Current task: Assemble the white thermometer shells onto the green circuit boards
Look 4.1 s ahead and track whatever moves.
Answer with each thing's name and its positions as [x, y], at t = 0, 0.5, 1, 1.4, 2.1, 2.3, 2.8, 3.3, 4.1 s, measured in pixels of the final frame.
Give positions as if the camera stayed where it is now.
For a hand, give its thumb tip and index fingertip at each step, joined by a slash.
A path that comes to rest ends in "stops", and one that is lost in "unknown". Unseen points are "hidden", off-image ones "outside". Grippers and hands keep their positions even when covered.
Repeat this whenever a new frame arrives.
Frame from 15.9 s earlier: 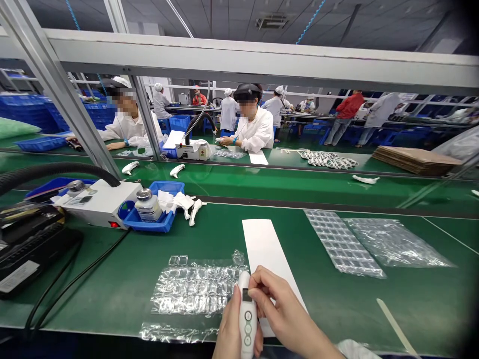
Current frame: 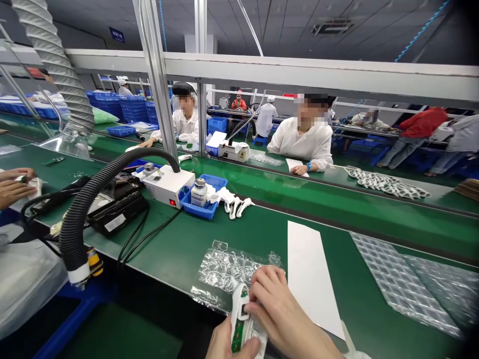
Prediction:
white thermometer body with green circuit board: hidden hidden [189, 306] [176, 312] [179, 312] [183, 310] [186, 312] [128, 331] [54, 335]
white thermometer front shell with buttons: hidden hidden [208, 306] [195, 311] [198, 309] [203, 309] [205, 312] [158, 311] [78, 318]
right hand: [248, 302]/[252, 313] [277, 254]/[285, 266] [231, 242]/[230, 249] [226, 241]/[229, 248] [206, 277]/[210, 290] [211, 276]/[214, 288] [209, 289]/[218, 296] [150, 304]/[149, 309] [82, 295]/[78, 318]

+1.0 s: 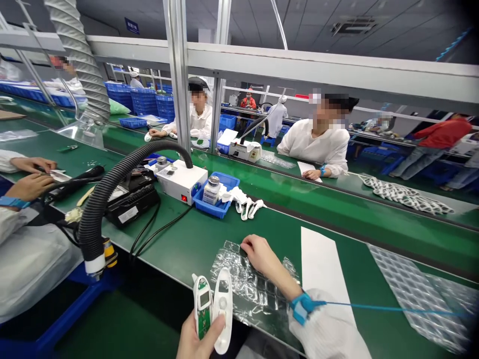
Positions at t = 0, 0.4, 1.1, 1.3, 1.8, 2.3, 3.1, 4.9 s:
white thermometer body with green circuit board: [203, 307] [190, 312] [193, 312] [198, 311] [201, 314] [142, 327] [69, 323] outside
white thermometer front shell with buttons: [223, 309] [210, 313] [214, 312] [218, 312] [221, 316] [173, 310] [92, 308] [150, 353]
left hand: [224, 311]/[220, 307] [213, 316]/[211, 312] [217, 313]/[214, 312] [221, 314]/[217, 309] [223, 316]/[220, 312] [133, 320]/[154, 303] [61, 310]/[93, 306] [95, 344]/[121, 327]
right hand: [244, 244]/[244, 251] [239, 242]/[242, 250] [223, 279]/[226, 293] [227, 279]/[230, 292] [225, 291]/[234, 300] [165, 302]/[163, 307] [97, 285]/[91, 307] [163, 329]/[137, 354]

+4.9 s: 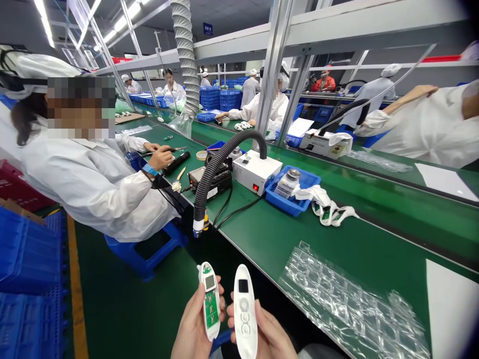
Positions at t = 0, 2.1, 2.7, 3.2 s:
white thermometer body with green circuit board: [210, 300] outside outside outside
white thermometer front shell with buttons: [245, 310] outside outside outside
left hand: [206, 282]/[217, 278] outside outside outside
right hand: [255, 297]/[233, 305] outside outside outside

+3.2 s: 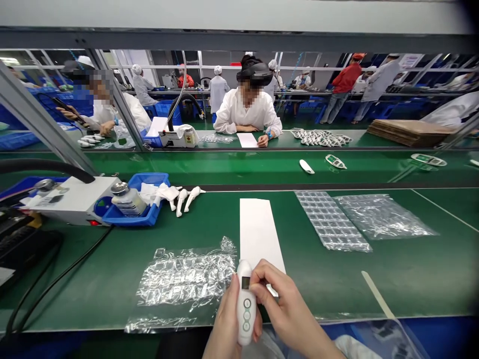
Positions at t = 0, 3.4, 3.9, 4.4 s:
white thermometer body with green circuit board: [192, 196] [196, 196] [201, 216] [190, 198]
right hand: [254, 282]/[256, 299] [187, 206]/[184, 205] [199, 224]/[205, 221] [194, 215]/[194, 211]

